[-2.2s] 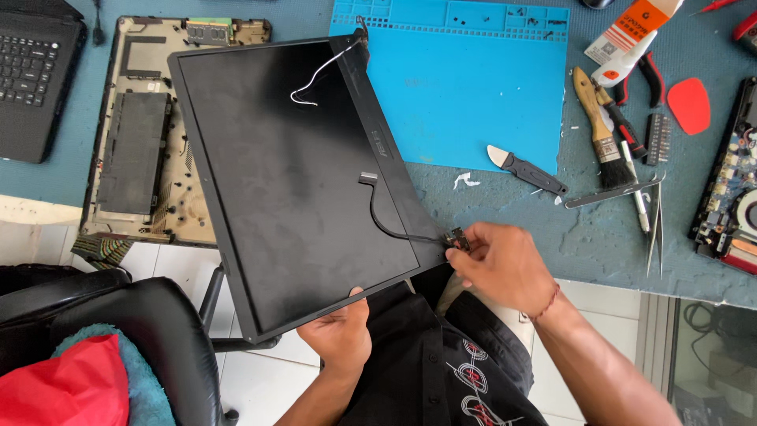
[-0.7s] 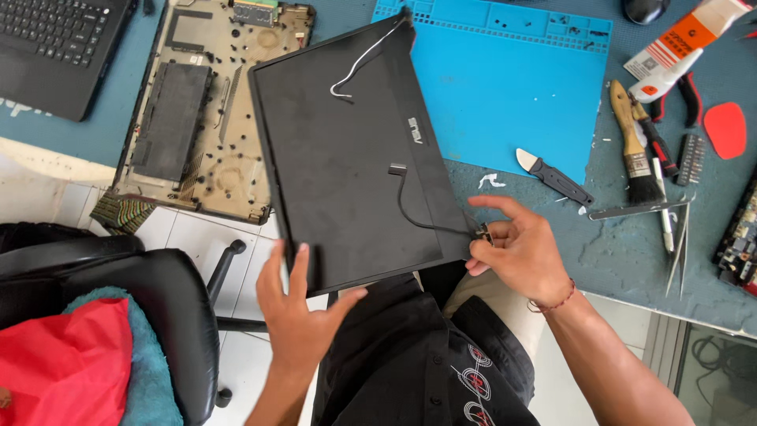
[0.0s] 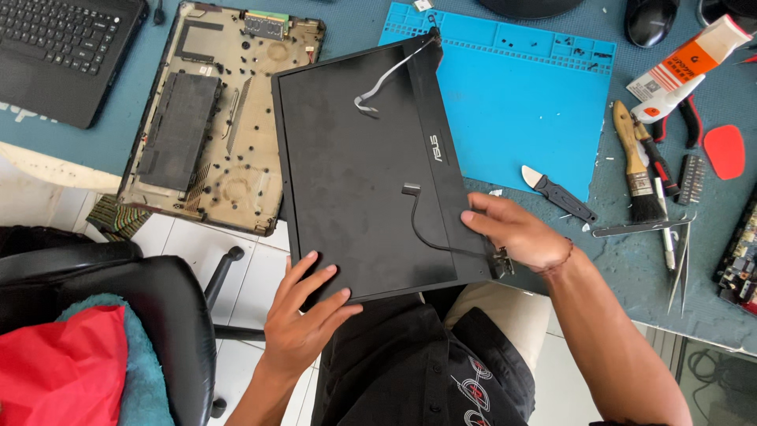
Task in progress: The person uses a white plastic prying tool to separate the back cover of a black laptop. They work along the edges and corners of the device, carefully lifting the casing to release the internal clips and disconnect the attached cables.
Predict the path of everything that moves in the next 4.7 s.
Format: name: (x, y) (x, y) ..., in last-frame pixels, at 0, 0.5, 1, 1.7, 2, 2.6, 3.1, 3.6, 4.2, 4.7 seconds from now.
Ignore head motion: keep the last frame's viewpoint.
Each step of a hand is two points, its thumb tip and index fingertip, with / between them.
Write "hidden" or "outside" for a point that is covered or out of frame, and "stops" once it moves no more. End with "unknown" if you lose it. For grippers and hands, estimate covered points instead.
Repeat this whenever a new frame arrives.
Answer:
black ASUS laptop screen assembly: (376, 175) (411, 192) (424, 173) (426, 167) (425, 166) (428, 167) (429, 165) (427, 166) (440, 159) (434, 162)
pry tool with black handle and white blade: (558, 195) (558, 195) (558, 195) (558, 195) (553, 191) (543, 212) (540, 216) stops
left hand: (360, 307)/(346, 296) (357, 305)/(352, 295) (367, 280)/(391, 267) (481, 300)/(468, 294) (496, 235)/(485, 210) (494, 216)/(480, 177) (493, 199)/(481, 158) (480, 197)/(479, 170) (506, 261)/(507, 253) (483, 261)/(495, 258)
right hand: (464, 212)/(453, 225) (483, 265)/(485, 272) (485, 251)/(494, 259) (485, 235)/(501, 233) (537, 196)/(549, 169) (526, 213)/(538, 194) (528, 216)/(536, 196) (505, 275)/(507, 264) (533, 237)/(545, 211) (518, 254)/(528, 251)

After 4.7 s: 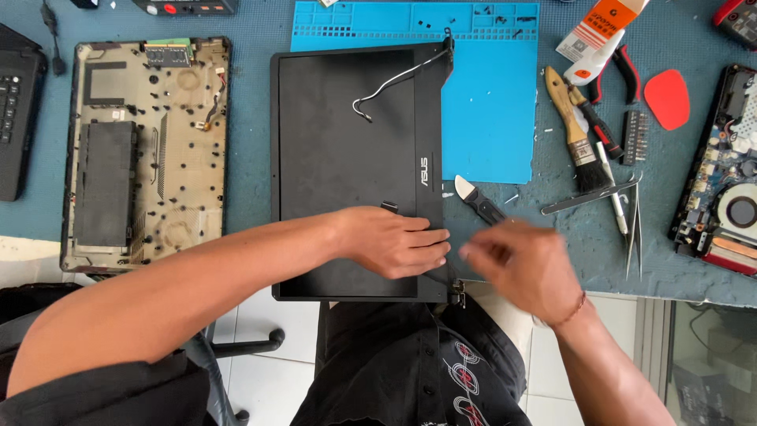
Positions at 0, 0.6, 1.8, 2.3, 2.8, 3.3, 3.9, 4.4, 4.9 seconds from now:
pry tool with black handle and white blade: (483, 206) (483, 206) (483, 206) (483, 206) (483, 206) (484, 206) (491, 260) stops
left hand: (429, 264)/(441, 257) (429, 256)/(438, 248) (418, 300)/(441, 265) (416, 295)/(415, 291) (431, 315)/(449, 253) (434, 299)/(449, 254) (446, 297)/(445, 249) (448, 295)/(447, 247) (449, 296)/(449, 242)
right hand: (464, 249)/(473, 245) (453, 290)/(454, 275) (461, 310)/(456, 280) (459, 308)/(451, 281) (457, 286)/(459, 263) (473, 209)/(478, 185) (478, 261)/(470, 254) (479, 258)/(465, 253) (473, 259)/(466, 264)

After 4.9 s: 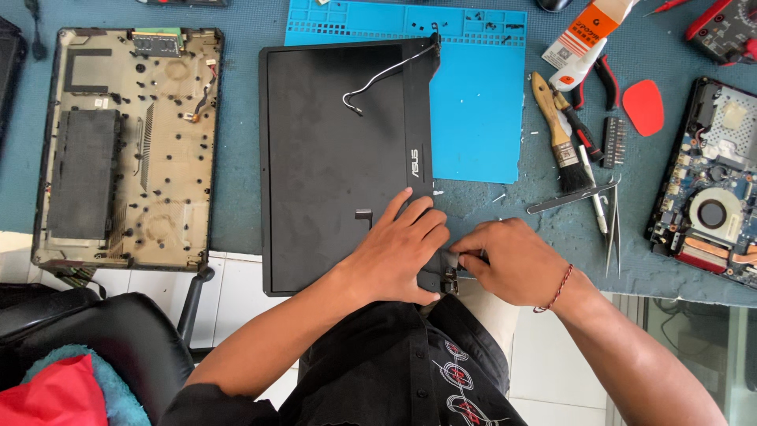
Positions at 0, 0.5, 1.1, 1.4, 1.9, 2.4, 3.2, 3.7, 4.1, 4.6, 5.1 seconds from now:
pry tool with black handle and white blade: (479, 256) (477, 254) (472, 256) (467, 258) (460, 259) (456, 250) (455, 249) (438, 252) (430, 252) (457, 261) (461, 262)
left hand: (439, 294)/(439, 240) (435, 293)/(439, 242) (434, 294)/(432, 253) (416, 300)/(408, 273) (423, 300)/(406, 259) (422, 299)/(405, 259) (417, 302)/(415, 262) (416, 295)/(409, 267) (420, 296)/(408, 269) (418, 297)/(415, 264) (419, 298)/(426, 256)
right hand: (463, 257)/(456, 262) (459, 254)/(454, 260) (452, 262)/(445, 268) (450, 263)/(440, 265) (445, 267)/(438, 273) (444, 267)/(442, 270) (451, 265)/(453, 264) (439, 266)/(447, 268) (431, 270)/(435, 271) (447, 267)/(446, 269) (451, 274)/(441, 275)

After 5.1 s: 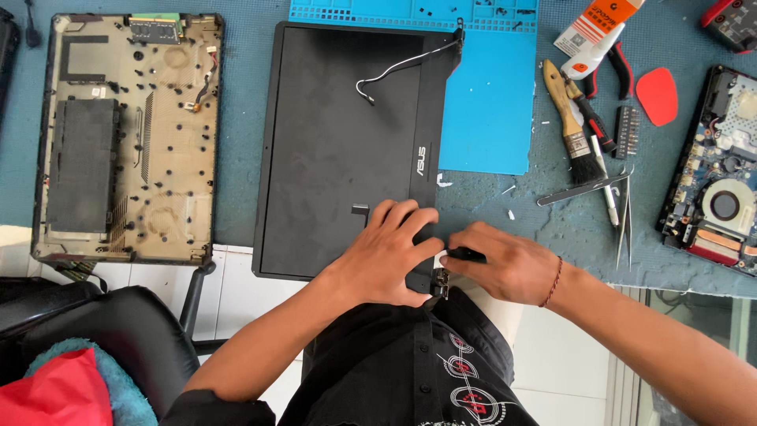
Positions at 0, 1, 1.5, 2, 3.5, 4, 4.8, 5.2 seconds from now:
pry tool with black handle and white blade: (470, 254) (470, 258) (479, 249) (484, 252) (474, 270) (473, 273) (462, 265) (457, 261)
left hand: (426, 291)/(434, 249) (429, 291)/(439, 251) (429, 292)/(439, 251) (428, 290)/(441, 253) (433, 292)/(440, 248) (433, 290)/(442, 247) (434, 297)/(430, 211) (439, 299)/(429, 211)
right hand: (459, 267)/(449, 268) (453, 271)/(452, 258) (465, 255)/(460, 249) (467, 249)/(455, 243) (463, 269)/(460, 266) (458, 268)/(456, 269) (445, 252)/(441, 245) (445, 244)/(442, 238)

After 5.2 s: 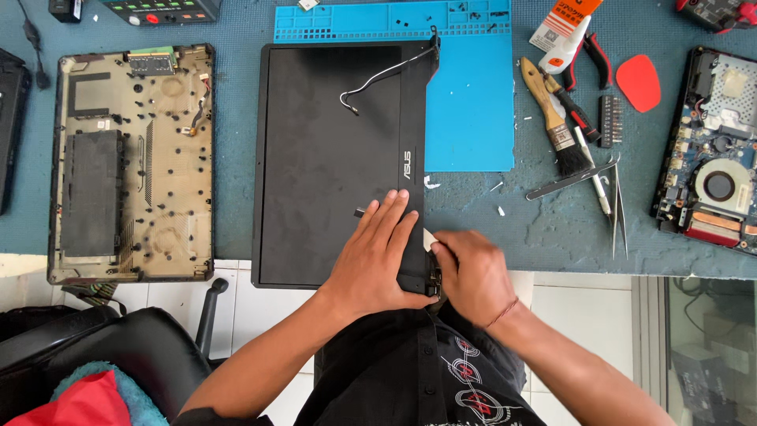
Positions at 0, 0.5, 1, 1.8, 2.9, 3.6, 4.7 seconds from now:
black ASUS laptop screen assembly: (341, 166) (340, 164) (333, 165) (336, 155) (329, 156) (320, 158) (313, 159)
pry tool with black handle and white blade: (450, 260) (448, 251) (444, 254) (437, 243) (429, 239) (423, 230) (420, 234)
left hand: (434, 299)/(417, 214) (434, 300)/(417, 213) (400, 298)/(409, 224) (400, 281)/(409, 224) (405, 285)/(394, 214) (412, 285)/(393, 228) (295, 177)/(244, 156)
right hand: (437, 245)/(434, 239) (433, 237)/(429, 231) (428, 240)/(420, 235) (424, 227)/(407, 220) (413, 227)/(399, 225) (408, 216)/(397, 224) (403, 233)/(409, 216)

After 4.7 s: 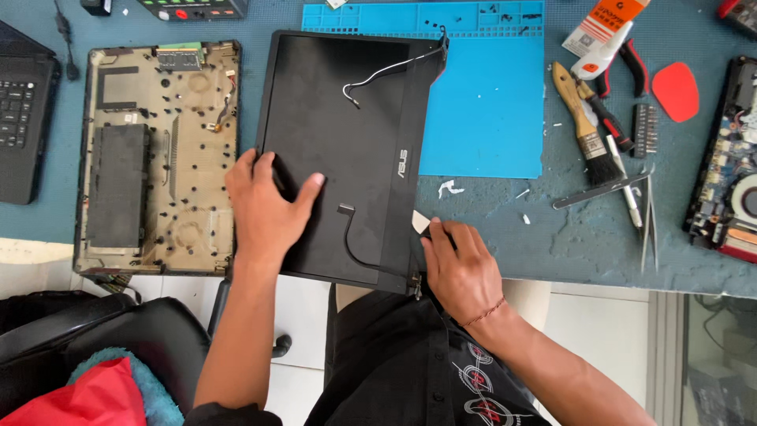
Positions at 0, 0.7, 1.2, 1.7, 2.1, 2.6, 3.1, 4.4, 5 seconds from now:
black ASUS laptop screen assembly: (337, 160) (338, 155) (339, 159) (339, 160) (337, 158) (340, 158) (339, 155) (352, 177) (351, 175)
pry tool with black handle and white blade: (442, 240) (440, 229) (439, 228) (441, 211) (434, 212) (441, 201) (511, 165) (495, 76) (510, 87)
left hand: (318, 178)/(269, 155) (323, 181)/(274, 156) (323, 182)/(273, 156) (322, 185)/(273, 159) (323, 184)/(279, 161) (419, 187)/(392, 151) (411, 170)/(397, 152) (443, 145)/(413, 145) (446, 82)/(445, 82)
right hand: (425, 238)/(432, 222) (422, 225)/(431, 210) (422, 226)/(429, 212) (422, 204)/(428, 193) (421, 205)/(429, 190) (427, 202)/(428, 181) (494, 165)/(494, 156) (473, 93)/(491, 63) (479, 104)/(492, 80)

